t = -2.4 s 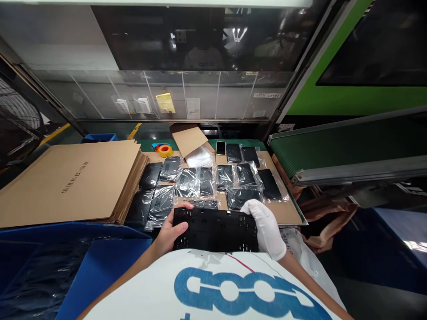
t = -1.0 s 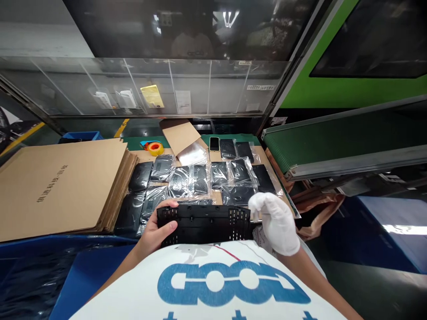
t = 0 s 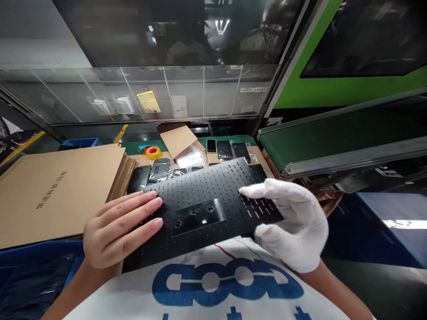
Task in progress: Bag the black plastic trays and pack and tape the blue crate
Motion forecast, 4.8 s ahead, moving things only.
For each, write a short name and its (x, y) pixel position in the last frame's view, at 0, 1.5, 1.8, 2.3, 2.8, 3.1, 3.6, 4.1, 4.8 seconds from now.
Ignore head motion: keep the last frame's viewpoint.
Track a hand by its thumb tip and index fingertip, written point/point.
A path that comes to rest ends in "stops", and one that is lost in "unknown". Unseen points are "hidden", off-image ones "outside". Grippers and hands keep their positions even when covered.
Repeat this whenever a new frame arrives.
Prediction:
black perforated plastic tray: (200, 213) (235, 175) (237, 171) (215, 161) (210, 162) (209, 163) (208, 162) (211, 158) (206, 161)
clear plastic bag: (191, 157) (193, 155) (194, 157) (195, 155) (195, 154) (195, 154) (195, 154) (194, 152) (205, 157)
left hand: (146, 225)/(166, 229) (190, 162)/(188, 163) (186, 164)/(186, 165) (189, 160)/(187, 162) (190, 160)/(192, 160) (190, 163)/(194, 161) (189, 164)/(193, 160) (192, 165)/(197, 160) (215, 176)/(219, 174)
right hand: (256, 224)/(267, 188) (246, 180)/(244, 180) (247, 173)/(245, 172) (227, 161)/(225, 163) (219, 162)/(221, 165) (220, 162)/(223, 166) (218, 161)/(220, 164) (218, 159)/(219, 161) (217, 165)/(217, 167)

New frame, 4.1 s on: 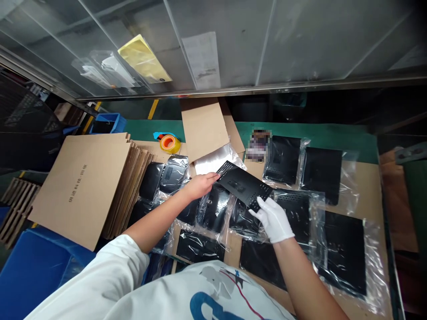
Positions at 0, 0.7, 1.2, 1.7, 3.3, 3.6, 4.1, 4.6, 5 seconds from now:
black perforated plastic tray: (244, 186) (230, 201) (202, 264) (189, 284) (207, 244) (209, 241) (208, 240) (209, 240) (212, 238)
clear plastic bag: (218, 164) (225, 200) (202, 264) (189, 284) (207, 244) (209, 241) (208, 240) (209, 240) (212, 238)
left hand: (211, 183)/(221, 177) (230, 265)/(241, 262) (178, 301)/(189, 270) outside (180, 238)/(182, 238) (181, 235)/(183, 230) (189, 255)/(182, 230) (187, 259)/(191, 235) (190, 258)/(193, 235)
right hand: (257, 198)/(257, 195) (245, 231)/(245, 225) outside/(207, 302) outside (219, 262)/(220, 260) (221, 259)/(224, 255) (208, 271)/(218, 244) (222, 270)/(215, 237) (224, 267)/(219, 240)

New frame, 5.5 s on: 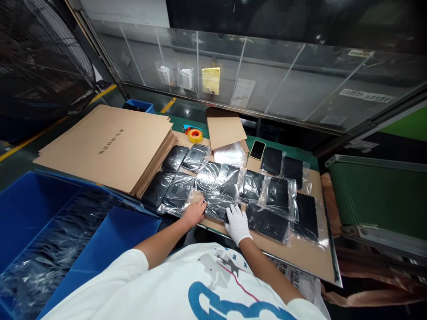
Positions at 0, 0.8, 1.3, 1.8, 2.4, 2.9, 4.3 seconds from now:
blue crate with flaps: (61, 247) (61, 247) (61, 247) outside outside (21, 308) (69, 283)
printed cardboard sheet: (110, 144) (110, 144) (110, 144) (110, 144) (110, 144) (110, 144) (52, 207)
left hand: (201, 216)/(207, 203) (131, 295)/(121, 282) (13, 290)/outside outside outside/(106, 297) outside/(120, 300) (21, 285)/(34, 278)
right hand: (227, 223)/(226, 208) (196, 248)/(192, 249) (139, 264)/(125, 251) (136, 263)/(131, 247) (144, 186)/(134, 176) (132, 193)/(137, 193) (121, 175)/(132, 171)

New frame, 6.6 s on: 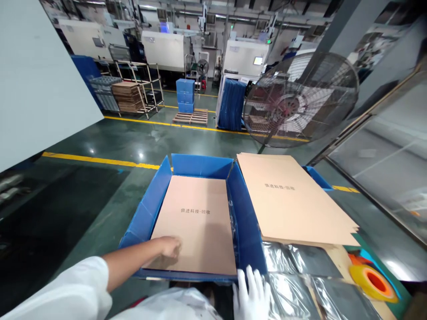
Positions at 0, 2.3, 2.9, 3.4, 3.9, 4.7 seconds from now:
blue crate with flaps: (195, 222) (184, 207) (192, 210) (187, 212) (189, 211) (190, 222)
right hand: (240, 290)/(236, 272) (221, 259)/(223, 247) (266, 249)/(266, 254) (237, 260)/(242, 234) (230, 260)/(236, 234) (205, 280)/(202, 252)

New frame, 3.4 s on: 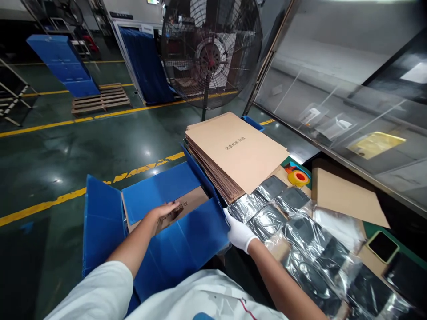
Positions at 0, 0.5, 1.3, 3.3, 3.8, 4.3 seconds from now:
blue crate with flaps: (163, 227) (165, 224) (172, 229) (182, 212) stops
tape dispenser with yellow roll: (297, 176) (297, 176) (297, 176) hidden hidden (198, 230)
left hand: (180, 205)/(174, 203) (182, 226)/(175, 202) unknown
right hand: (232, 233)/(225, 209) (227, 238)/(220, 212) (214, 265)/(199, 244) unknown

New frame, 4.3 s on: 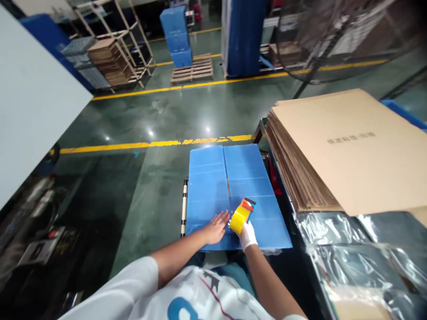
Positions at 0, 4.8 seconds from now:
left hand: (223, 233)/(228, 217) (220, 172)/(238, 172)

